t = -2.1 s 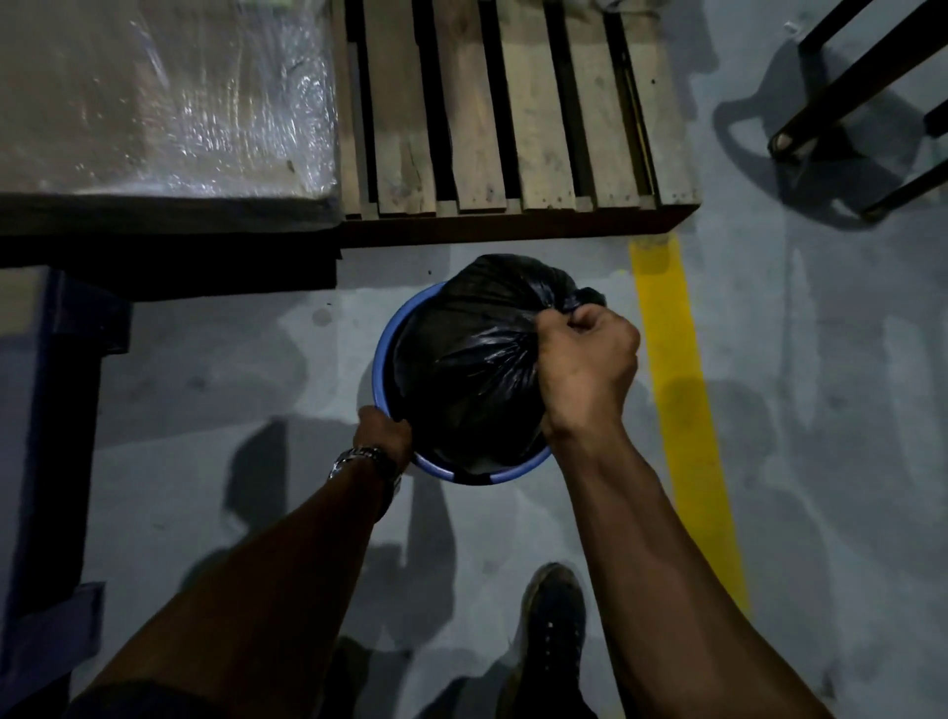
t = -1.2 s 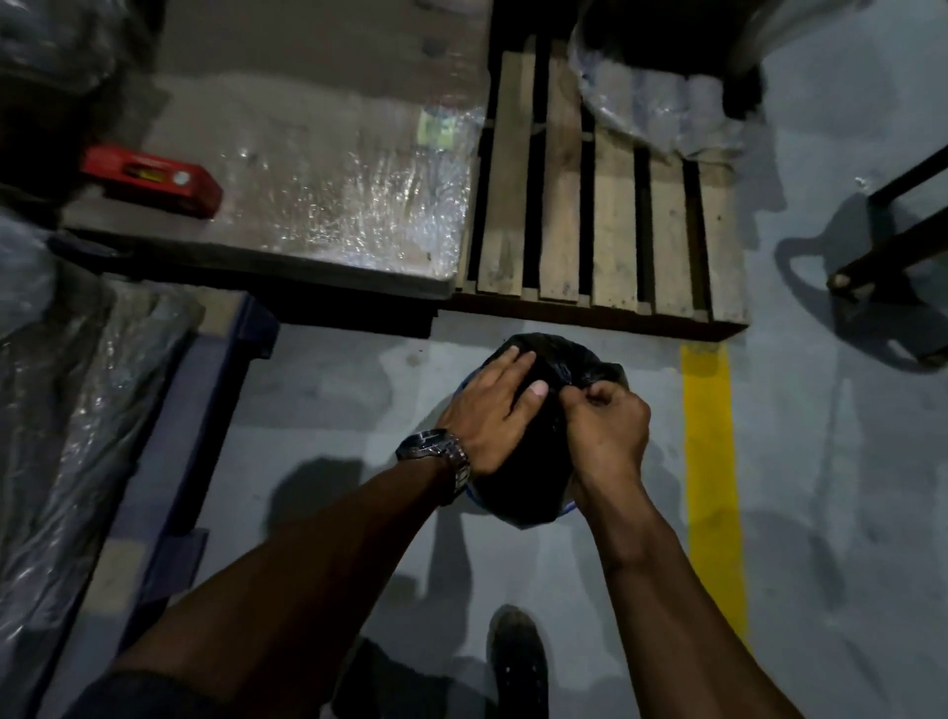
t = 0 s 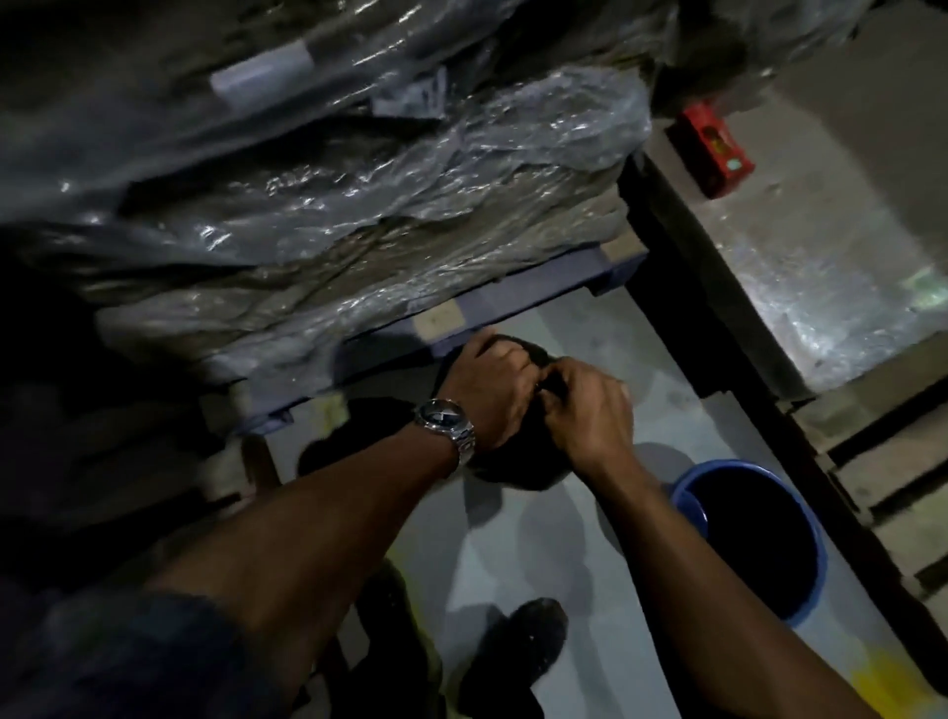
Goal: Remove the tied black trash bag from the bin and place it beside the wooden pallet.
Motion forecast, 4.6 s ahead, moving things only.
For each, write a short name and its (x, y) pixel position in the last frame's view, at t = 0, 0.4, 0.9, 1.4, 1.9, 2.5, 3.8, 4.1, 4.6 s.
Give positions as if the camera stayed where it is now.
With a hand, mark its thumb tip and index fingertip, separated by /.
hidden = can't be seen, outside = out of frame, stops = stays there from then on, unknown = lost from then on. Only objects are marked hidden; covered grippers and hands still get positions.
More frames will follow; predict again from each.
tied full black trash bag: (518, 422) (349, 448) (259, 470) (223, 456) (261, 437) (313, 422) (243, 461) (257, 487) (263, 496)
left hand: (525, 401)/(522, 396) (407, 424)/(406, 405) (302, 448)/(311, 447) (272, 479)/(262, 461) (290, 453)/(269, 433) (357, 404)/(368, 380) (260, 462)/(244, 442) (283, 500)/(266, 447) (287, 503)/(269, 486)
right hand: (554, 390)/(544, 386) (398, 414)/(405, 398) (308, 429)/(316, 419) (242, 470)/(249, 449) (315, 462)/(315, 433) (305, 480)/(320, 463) (294, 464)/(308, 433) (290, 489)/(307, 447) (309, 510)/(321, 485)

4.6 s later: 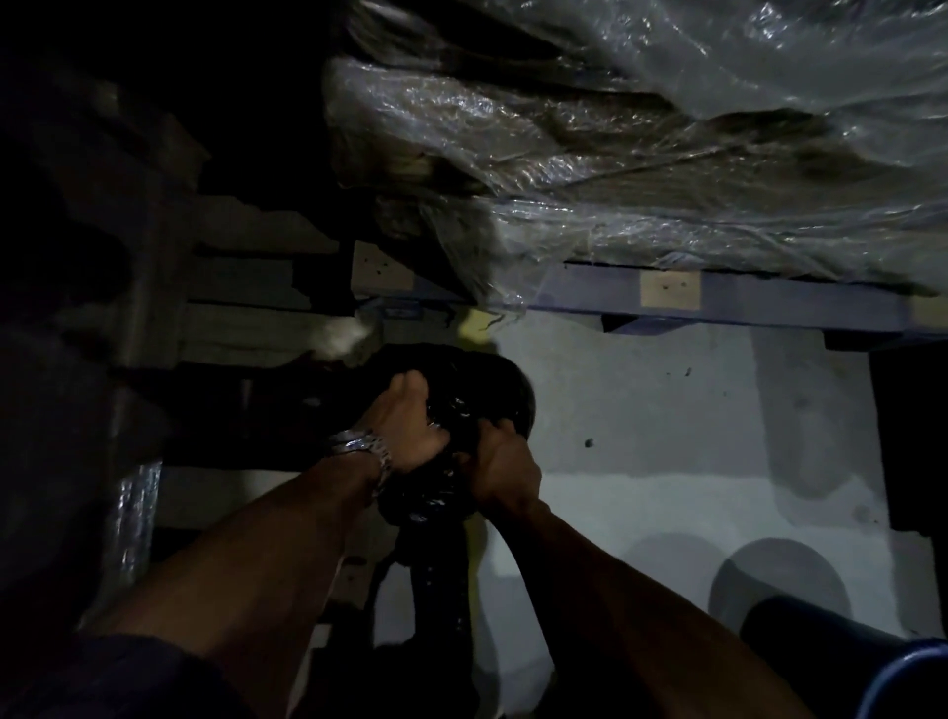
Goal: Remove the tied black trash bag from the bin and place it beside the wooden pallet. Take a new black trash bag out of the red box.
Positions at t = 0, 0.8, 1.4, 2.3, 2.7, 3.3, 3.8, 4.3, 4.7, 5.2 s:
tied full black trash bag: (452, 427) (468, 435) (459, 367) (842, 338) hidden hidden hidden hidden hidden hidden
left hand: (439, 433)/(420, 398) (413, 408)/(416, 380) (430, 364)/(436, 302) outside outside outside outside outside outside outside
right hand: (458, 453)/(473, 426) (493, 451)/(500, 447) (465, 403)/(462, 416) outside outside outside outside outside outside outside

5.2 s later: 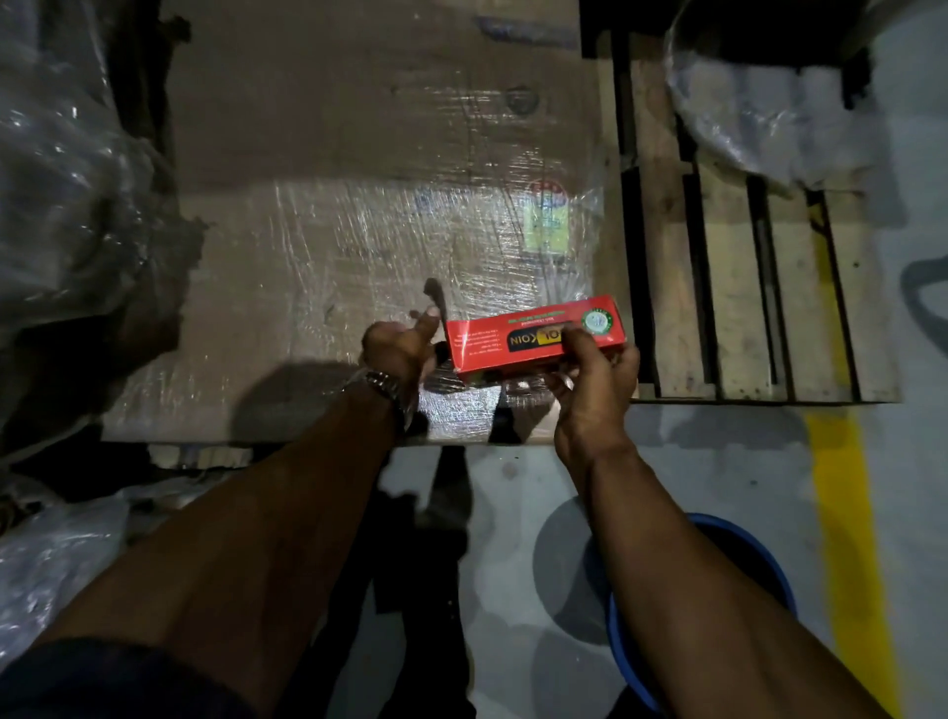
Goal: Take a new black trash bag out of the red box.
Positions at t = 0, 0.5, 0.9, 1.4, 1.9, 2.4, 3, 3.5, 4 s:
red cardboard box: (533, 338) (530, 300) (582, 310) (522, 337) (522, 312) stops
roll of black trash bags: hidden hidden (465, 317) (480, 327) (564, 365) (616, 400) (642, 437) (643, 444) (643, 445)
new black trash bag: hidden hidden hidden hidden hidden (565, 373) (573, 375) (564, 395) (517, 402)
left hand: (437, 306)/(426, 337) (444, 326)/(478, 328) (429, 344)/(436, 335) (426, 351)/(430, 340) (514, 367)/(526, 379) (567, 380)/(567, 361) (548, 358)/(544, 338) (550, 337)/(505, 272) (618, 435)/(624, 408)
right hand: (566, 331)/(594, 323) (543, 293)/(625, 252) (613, 316)/(641, 331) (532, 373)/(535, 381) (570, 359)/(564, 329) (619, 393)/(615, 376) (640, 396)/(612, 388) (620, 413)/(617, 398) (629, 413)/(626, 404)

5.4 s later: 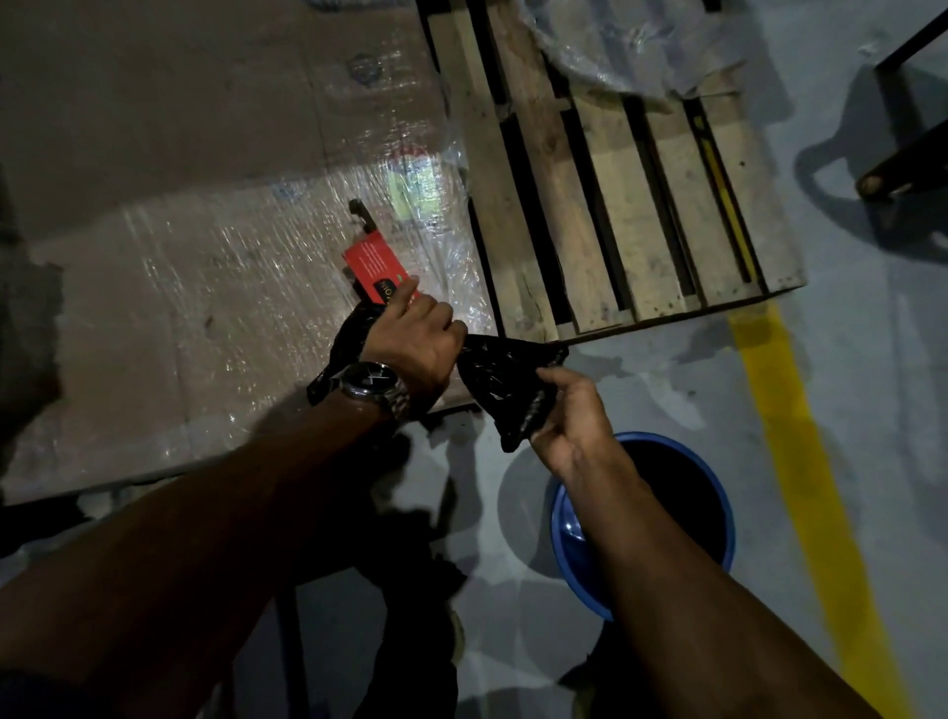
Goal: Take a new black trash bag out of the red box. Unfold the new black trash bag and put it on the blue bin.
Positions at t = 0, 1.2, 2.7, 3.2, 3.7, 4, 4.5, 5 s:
roll of black trash bags: (533, 397) (540, 413) (426, 315) stops
new black trash bag: (444, 363) (424, 334) (564, 401) (593, 521) (637, 567) (666, 553) (684, 549) (701, 526)
left hand: (451, 348)/(453, 322) (408, 322)/(397, 288) (578, 428)/(582, 342) (652, 499)/(631, 502) (704, 451)/(633, 448) (681, 535)/(671, 524) (735, 500)/(673, 472) (689, 447)/(666, 476)
right hand: (533, 375)/(518, 366) (536, 381)/(526, 386) (576, 383)/(562, 379) (651, 482)/(636, 474) (684, 491)/(647, 509) (710, 484)/(694, 493) (717, 517)/(708, 518) (803, 484)/(720, 493)

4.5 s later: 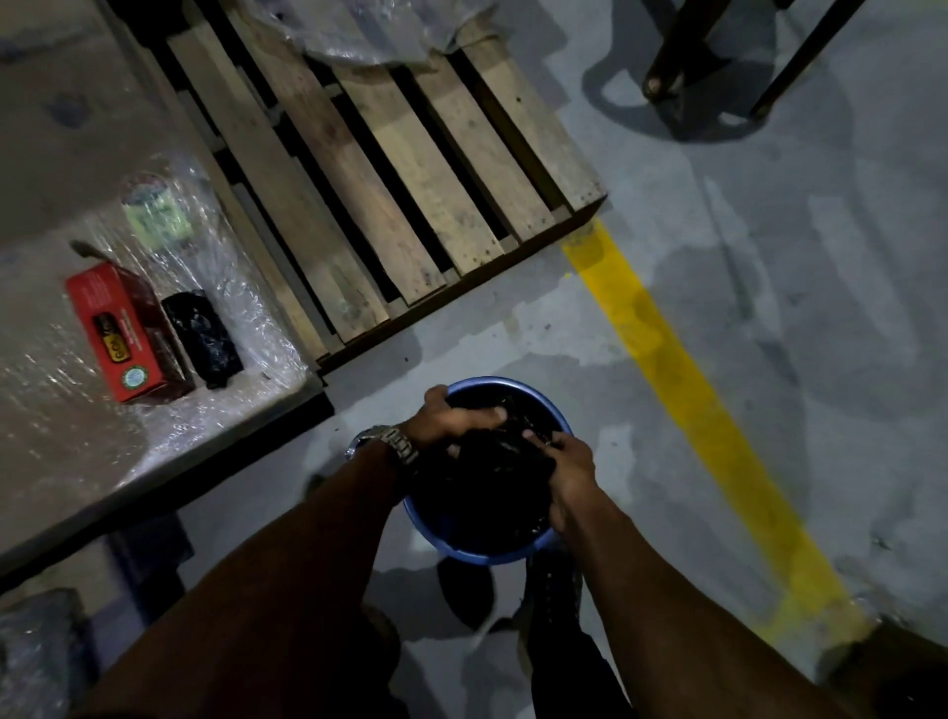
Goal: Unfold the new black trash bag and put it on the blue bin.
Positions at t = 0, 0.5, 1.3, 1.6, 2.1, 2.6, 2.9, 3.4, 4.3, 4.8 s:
new black trash bag: (493, 474) (489, 447) (496, 448) (497, 449) (514, 424) (492, 467) (499, 398) (481, 419) (485, 476) (488, 475)
left hand: (505, 414)/(473, 407) (464, 379)/(436, 413) (451, 394)/(452, 411) (410, 388)/(403, 378) (452, 404)/(438, 391) (439, 437)/(431, 389) (449, 385)/(422, 342) (464, 452)/(449, 412) (412, 557)/(402, 512) (434, 566)/(399, 517)
right hand: (520, 434)/(522, 438) (553, 377)/(517, 411) (589, 437)/(581, 453) (601, 456)/(607, 444) (596, 422)/(583, 409) (606, 433)/(623, 442) (586, 366)/(616, 367) (537, 449)/(531, 408) (563, 576)/(553, 569) (576, 539)/(574, 521)

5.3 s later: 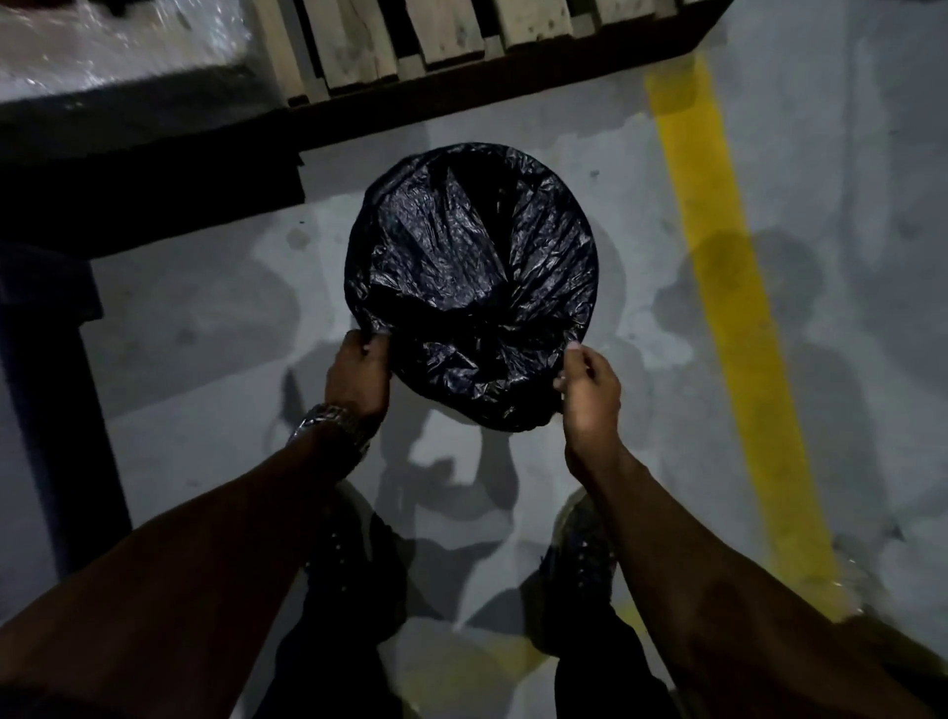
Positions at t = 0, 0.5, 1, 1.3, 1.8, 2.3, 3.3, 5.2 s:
new black trash bag: (471, 285) (488, 256) (488, 250) (487, 256) (496, 246) (494, 260) (500, 250) (451, 252)
blue plastic bin: (471, 282) (471, 282) (471, 282) (471, 282) (471, 282) (471, 282) (512, 254) hidden
left hand: (387, 328)/(383, 342) (367, 259)/(375, 281) (454, 371)/(435, 331) (441, 376)/(443, 375) (504, 391)/(512, 395) (493, 408)/(495, 394) (515, 378)/(554, 332) unknown
right hand: (568, 347)/(560, 351) (528, 353)/(534, 388) (550, 360)/(548, 342) (569, 377)/(572, 373) (513, 381)/(498, 374) (541, 387)/(526, 380) (572, 384)/(561, 378) (546, 265)/(539, 265)

